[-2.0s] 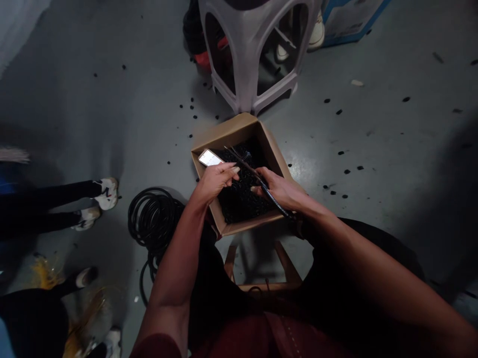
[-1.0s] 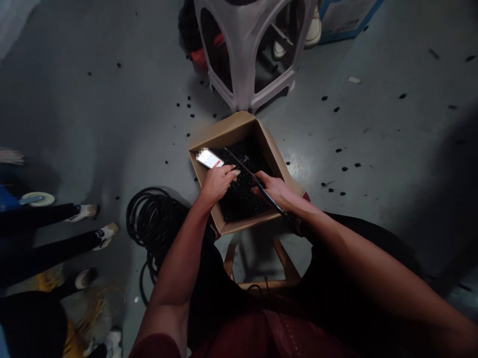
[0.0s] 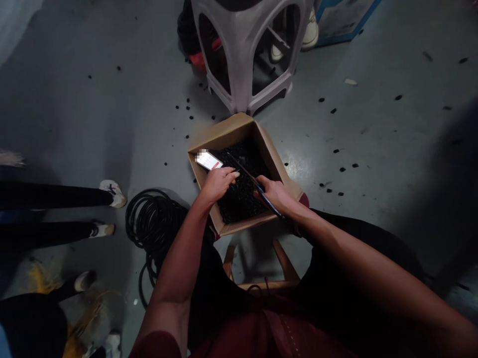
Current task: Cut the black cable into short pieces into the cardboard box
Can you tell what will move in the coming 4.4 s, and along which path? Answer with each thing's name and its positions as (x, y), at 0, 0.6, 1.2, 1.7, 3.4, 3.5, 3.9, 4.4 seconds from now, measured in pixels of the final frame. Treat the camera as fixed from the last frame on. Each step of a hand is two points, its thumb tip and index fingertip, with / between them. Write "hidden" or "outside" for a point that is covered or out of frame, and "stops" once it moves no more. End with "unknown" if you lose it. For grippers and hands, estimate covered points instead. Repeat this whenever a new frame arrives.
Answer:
large black scissors: (258, 185) (270, 168) (273, 158) (281, 154) (267, 177) (267, 178) (265, 173) (265, 169)
left hand: (237, 174)/(235, 185) (251, 185)/(253, 176) (254, 180)/(255, 170) (253, 178)/(254, 171) (249, 157)/(250, 151) (248, 157)/(250, 152) (243, 152)/(246, 146) (248, 157)/(249, 147)
right hand: (257, 194)/(255, 190) (259, 180)/(261, 169) (256, 171)/(263, 162) (266, 167)/(271, 157) (251, 186)/(259, 170) (251, 186)/(259, 170) (252, 187)/(256, 168) (254, 183)/(258, 166)

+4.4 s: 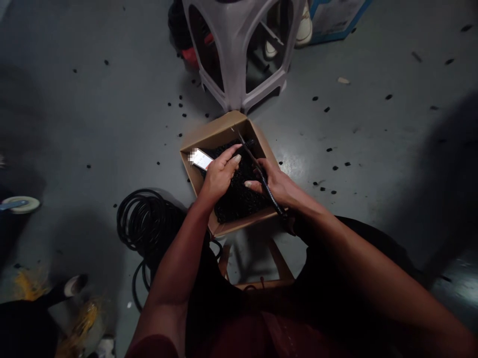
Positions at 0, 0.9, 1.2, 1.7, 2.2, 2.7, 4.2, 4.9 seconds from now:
long coiled black cable: (145, 224) (147, 223) (148, 223) (145, 225) (134, 230) (132, 232) (136, 230) (135, 228)
left hand: (240, 156)/(241, 146) (239, 155)/(240, 142) (239, 154)/(240, 143) (241, 158)/(244, 147) (240, 164)/(244, 154) (237, 161)/(239, 174) (231, 163)/(234, 158) (227, 161)/(224, 155)
right hand: (246, 184)/(251, 165) (247, 182)/(252, 165) (247, 182)/(252, 164) (249, 179)/(253, 168) (258, 184)/(255, 173) (257, 184)/(254, 174) (254, 176)/(259, 172) (244, 187)/(248, 179)

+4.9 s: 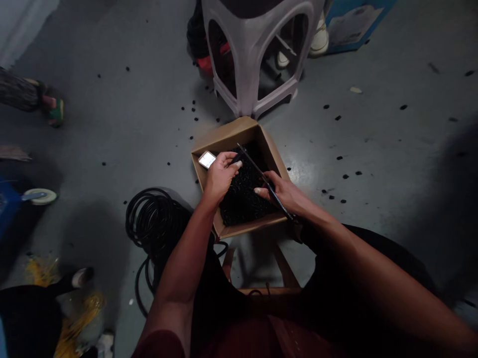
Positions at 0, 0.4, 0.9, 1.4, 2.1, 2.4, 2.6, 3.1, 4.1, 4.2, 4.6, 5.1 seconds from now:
large black scissors: (264, 180) (264, 180) (265, 180) (267, 180) (268, 181) (271, 175) (276, 169) (279, 163) (265, 176) stops
left hand: (240, 163)/(238, 158) (247, 166)/(245, 160) (248, 167)/(248, 158) (253, 171)/(253, 163) (248, 169)/(246, 179) (248, 170)/(246, 179) (250, 172)/(253, 175) (261, 183)/(265, 184) (238, 161)/(239, 170) (238, 161)/(239, 171) (240, 162)/(240, 171) (243, 165)/(243, 172)
right hand: (256, 190)/(259, 182) (256, 190)/(259, 183) (256, 191)/(258, 182) (258, 188)/(262, 180) (266, 188)/(263, 182) (264, 183)/(265, 177) (264, 178)/(267, 173) (266, 180)/(270, 170) (255, 188)/(257, 180) stops

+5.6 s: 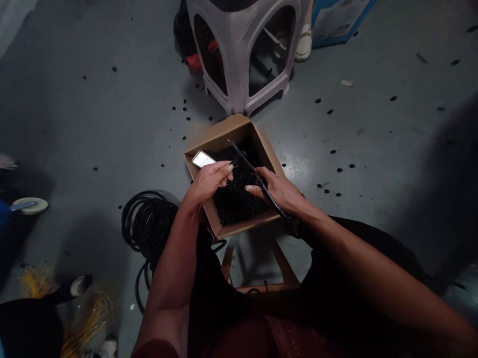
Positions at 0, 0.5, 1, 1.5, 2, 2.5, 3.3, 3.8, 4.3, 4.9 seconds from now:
large black scissors: (258, 177) (258, 179) (257, 179) (259, 187) (258, 182) (259, 183) (258, 187) (261, 181) (262, 168) (276, 150)
long coiled black cable: (149, 224) (148, 225) (148, 224) (146, 227) (140, 231) (140, 232) (143, 230) (142, 231) (140, 231) (139, 233)
left hand: (236, 166)/(237, 175) (235, 167)/(237, 175) (233, 166)/(234, 173) (232, 177)/(229, 189) (237, 176)/(237, 184) (239, 178)/(239, 185) (238, 181)/(236, 186) (247, 188)/(247, 189) (250, 190)/(253, 182) (248, 177)/(249, 173)
right hand: (247, 187)/(251, 176) (250, 185)/(252, 182) (249, 184)/(253, 183) (252, 192)/(258, 194) (252, 192)/(259, 192) (251, 191)/(259, 192) (252, 195)/(260, 196) (252, 187)/(258, 184) (252, 182)/(256, 175) (263, 165)/(268, 155)

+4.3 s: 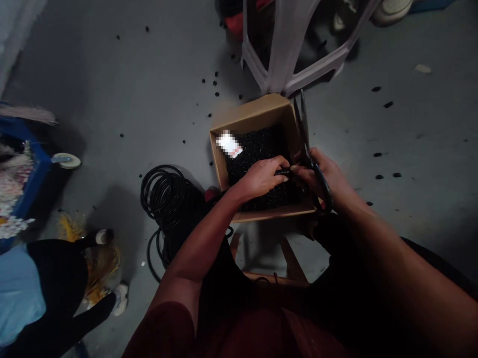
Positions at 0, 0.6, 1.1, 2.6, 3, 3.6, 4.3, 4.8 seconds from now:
large black scissors: (308, 154) (335, 135) (346, 125) (344, 125) (341, 128) (337, 131) (331, 134) (304, 158)
left hand: (285, 178)/(289, 170) (287, 163)/(288, 159) (295, 155)/(296, 155) (312, 161)/(304, 168) (307, 156)/(300, 171) (294, 160)/(294, 158) (294, 152)/(291, 155) (255, 122)/(260, 120)
right hand: (293, 169)/(297, 162) (312, 150)/(320, 140) (319, 144)/(326, 128) (314, 141)/(322, 129) unknown

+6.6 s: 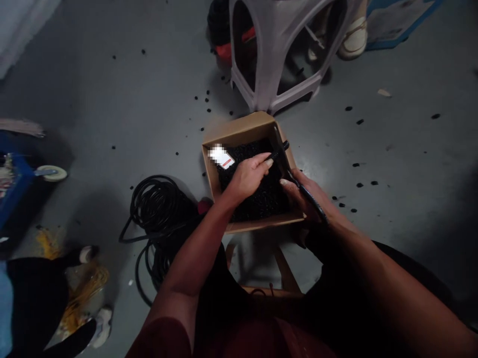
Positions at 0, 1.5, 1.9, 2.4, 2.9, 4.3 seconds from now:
large black scissors: (291, 175) (301, 174) (306, 168) (320, 161) hidden (294, 180)
left hand: (271, 161)/(277, 160) (279, 184)/(281, 189) (284, 190)/(294, 193) (284, 188)/(284, 177) (265, 164)/(267, 162) (270, 166)/(278, 168)
right hand: (281, 182)/(281, 182) (287, 182)/(293, 182) (290, 179)/(295, 171) (302, 171)/(309, 160) unknown

